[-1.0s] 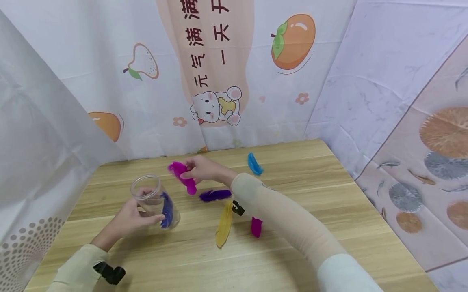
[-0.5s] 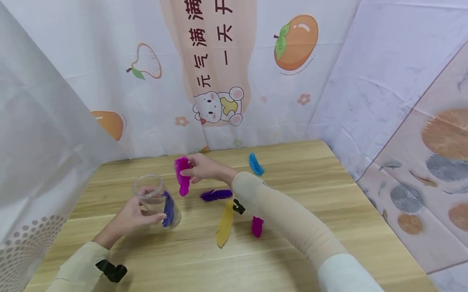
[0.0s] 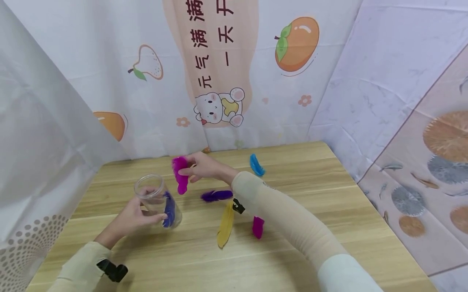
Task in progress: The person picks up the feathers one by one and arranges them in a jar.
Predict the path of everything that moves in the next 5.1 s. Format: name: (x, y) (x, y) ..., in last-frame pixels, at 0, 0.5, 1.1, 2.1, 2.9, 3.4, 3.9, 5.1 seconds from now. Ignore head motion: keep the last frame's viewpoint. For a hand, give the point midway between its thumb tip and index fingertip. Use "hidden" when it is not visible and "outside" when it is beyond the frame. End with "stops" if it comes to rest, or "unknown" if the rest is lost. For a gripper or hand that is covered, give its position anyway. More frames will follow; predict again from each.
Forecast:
magenta feather: (181, 174) (183, 171) (182, 170) (178, 164) (176, 161) (174, 161) (171, 161) (167, 157)
right hand: (174, 172) (174, 171) (174, 171) (171, 166) (169, 165) (167, 167) (164, 165) (161, 159)

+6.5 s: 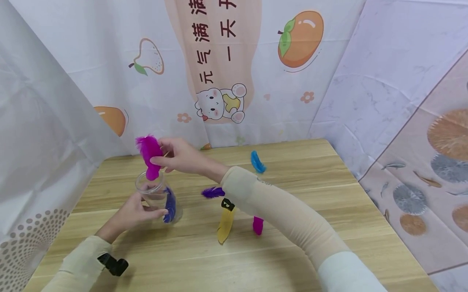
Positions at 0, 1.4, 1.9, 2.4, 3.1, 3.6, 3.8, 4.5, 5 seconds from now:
magenta feather: (152, 157) (147, 166) (148, 169) (146, 171) (144, 172) (166, 203) stops
right hand: (146, 159) (142, 171) (141, 173) (142, 175) (141, 178) (139, 181) (140, 176) (153, 169) (177, 169)

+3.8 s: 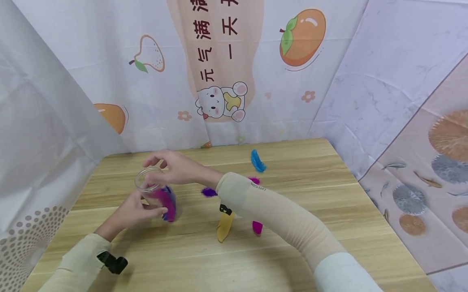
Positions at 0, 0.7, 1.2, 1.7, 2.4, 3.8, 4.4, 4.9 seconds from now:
right hand: (140, 174) (154, 167) (177, 168) (193, 177) (204, 187) (209, 193) stops

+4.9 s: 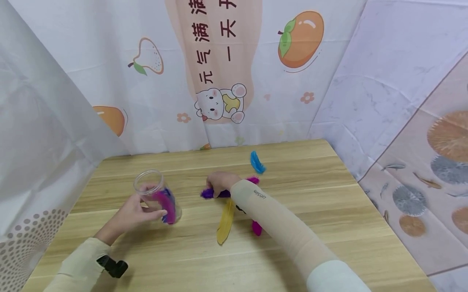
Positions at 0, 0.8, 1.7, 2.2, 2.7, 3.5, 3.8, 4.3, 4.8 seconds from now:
purple feather: (217, 193) (217, 193) (216, 193) (216, 194) (216, 194) (215, 196) (215, 196) (211, 194) (203, 191)
right hand: (209, 194) (210, 195) (210, 196) (211, 197) (211, 197) (209, 199) (209, 199) (204, 198) (198, 194)

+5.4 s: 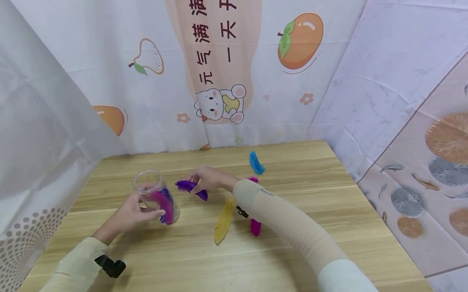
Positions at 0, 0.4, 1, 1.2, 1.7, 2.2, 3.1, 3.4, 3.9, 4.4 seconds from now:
purple feather: (193, 187) (190, 185) (187, 182) (186, 180) (185, 178) (183, 175) (183, 173) (181, 170) (182, 166) (183, 165)
right hand: (187, 191) (184, 188) (180, 185) (179, 183) (178, 181) (176, 178) (175, 171) (173, 169) (174, 167) (174, 165)

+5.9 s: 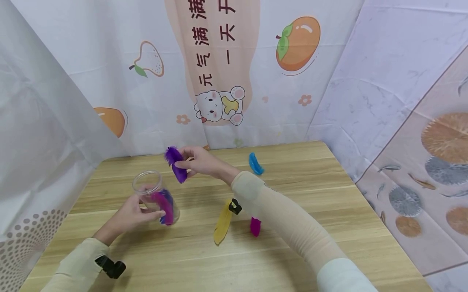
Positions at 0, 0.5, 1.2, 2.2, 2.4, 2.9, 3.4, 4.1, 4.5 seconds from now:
purple feather: (177, 164) (175, 163) (173, 162) (167, 160) (165, 160) (154, 160) (147, 162) (143, 164) (145, 167)
right hand: (171, 164) (170, 163) (166, 162) (160, 161) (158, 161) (148, 161) (140, 162) (136, 165) (137, 168)

